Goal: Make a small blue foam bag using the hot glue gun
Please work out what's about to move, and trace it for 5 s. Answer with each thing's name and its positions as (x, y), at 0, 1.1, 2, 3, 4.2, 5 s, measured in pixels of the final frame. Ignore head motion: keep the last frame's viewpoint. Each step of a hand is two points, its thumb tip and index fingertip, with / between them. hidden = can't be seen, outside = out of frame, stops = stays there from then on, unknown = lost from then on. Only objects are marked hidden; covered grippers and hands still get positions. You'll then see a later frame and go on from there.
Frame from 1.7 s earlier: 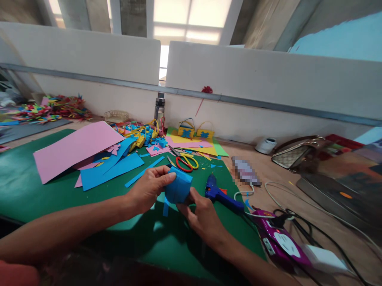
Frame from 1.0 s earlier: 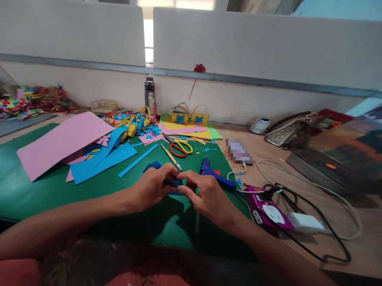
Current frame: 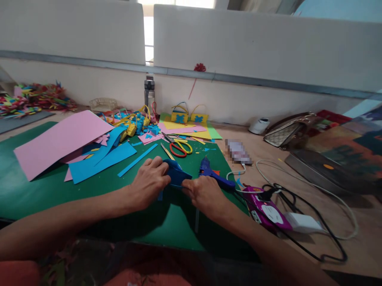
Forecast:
left hand: (166, 180)/(164, 184) (159, 168)/(162, 172) (161, 176)/(159, 179) (157, 174)/(159, 181) (166, 175)/(166, 177) (166, 177)/(166, 178)
right hand: (187, 188)/(187, 194) (196, 179)/(196, 182) (193, 182)/(192, 184) (199, 184)/(195, 186) (189, 179)/(187, 180) (193, 174)/(188, 175)

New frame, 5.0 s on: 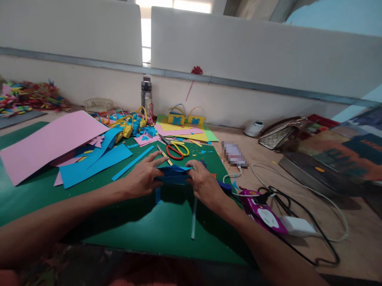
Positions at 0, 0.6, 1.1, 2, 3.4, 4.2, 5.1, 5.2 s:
folded blue foam bag piece: (175, 174) (172, 176) (174, 175) (175, 178) (176, 178) (167, 191) (163, 201) (164, 200)
left hand: (162, 180)/(162, 181) (173, 178)/(172, 182) (173, 177)/(170, 182) (168, 185)/(173, 183) (165, 178)/(172, 160) (169, 176)/(168, 176) (170, 188)/(169, 192) (171, 186)/(169, 191)
right hand: (189, 177)/(184, 178) (177, 181)/(177, 182) (187, 177)/(185, 183) (182, 175)/(181, 163) (192, 177)/(183, 186) (190, 168)/(180, 164) (179, 189)/(173, 171) (179, 188)/(174, 170)

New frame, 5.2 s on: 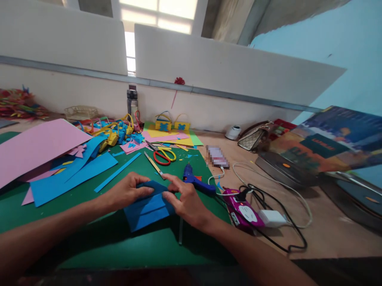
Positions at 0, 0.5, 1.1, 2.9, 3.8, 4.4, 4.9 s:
folded blue foam bag piece: (149, 206) (148, 207) (151, 200) (138, 190) (148, 203) (156, 193) (157, 193)
dark blue hot glue gun: (195, 180) (195, 180) (190, 177) hidden (180, 176) (191, 174) (191, 182)
left hand: (156, 191)/(155, 196) (157, 190)/(153, 196) (156, 180)/(155, 189) (143, 172)/(131, 179) (153, 192)/(159, 180) (154, 180)/(160, 178) (154, 179)/(163, 186)
right hand: (164, 193)/(159, 175) (165, 190)/(160, 174) (205, 185)/(193, 176) unknown

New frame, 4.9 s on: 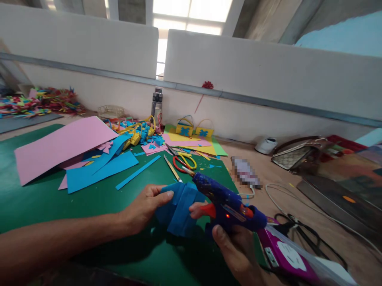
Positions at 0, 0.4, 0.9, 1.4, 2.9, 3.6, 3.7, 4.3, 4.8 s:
folded blue foam bag piece: (180, 208) (176, 197) (173, 196) (174, 200) (162, 212) (169, 206) (173, 197) (175, 202) (176, 203)
dark blue hot glue gun: (228, 208) (241, 211) (212, 227) (206, 225) (207, 191) (206, 195) stops
left hand: (177, 192)/(184, 201) (172, 186)/(183, 193) (172, 185)/(182, 191) (173, 185)/(177, 200) (169, 190)/(158, 198) (171, 197)/(174, 177) (172, 198)/(173, 182) (173, 194)/(172, 194) (169, 196)/(170, 195)
right hand: (213, 220)/(195, 215) (218, 227)/(206, 211) (203, 237)/(200, 208) (201, 234)/(199, 205) (216, 201)/(210, 183) (182, 200)/(180, 201) (188, 195)/(186, 196) (187, 198)/(189, 202) (191, 201)/(186, 205)

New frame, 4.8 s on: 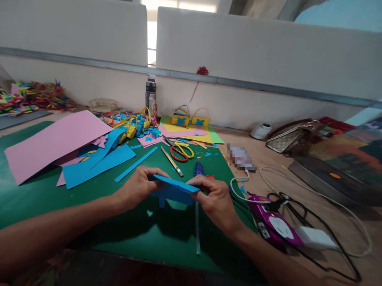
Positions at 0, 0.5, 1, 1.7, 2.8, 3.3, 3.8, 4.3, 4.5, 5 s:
folded blue foam bag piece: (175, 190) (170, 203) (169, 207) (169, 208) (168, 198) stops
left hand: (168, 183)/(169, 183) (157, 204)/(161, 202) (157, 210)/(157, 210) (155, 207)/(156, 212) (159, 202)/(156, 205) (159, 199)/(156, 200) (159, 198)/(163, 185) (159, 196)/(165, 197) (159, 196)/(165, 199) (158, 198)/(164, 203)
right hand: (189, 186)/(185, 190) (186, 205)/(181, 209) (180, 222)/(179, 211) (181, 219)/(181, 221) (177, 206)/(179, 208) (178, 201)/(182, 205) (181, 199)/(178, 196) (181, 200)/(181, 197) (182, 200)/(181, 198) (182, 201)/(182, 201)

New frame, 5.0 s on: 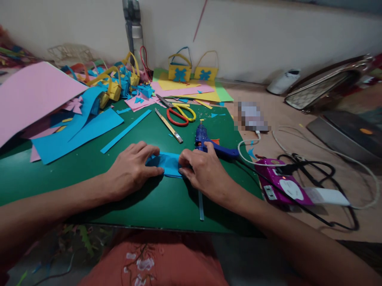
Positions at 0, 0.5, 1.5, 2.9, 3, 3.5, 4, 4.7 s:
folded blue foam bag piece: (168, 164) (170, 164) (173, 166) (170, 163) (169, 162) (163, 162) (162, 162) (158, 161)
left hand: (155, 167)/(163, 171) (157, 173)/(167, 173) (156, 180)/(177, 177) (153, 181)/(169, 175) (150, 179)/(166, 174) (134, 166)/(156, 159) (129, 158)/(149, 156) (128, 159)/(150, 158)
right hand: (184, 168)/(183, 169) (184, 168)/(183, 168) (196, 164)/(189, 168) (185, 178)/(171, 177) (185, 178)/(168, 173) (178, 181)/(159, 171) (177, 179)/(153, 169) (172, 177)/(146, 168)

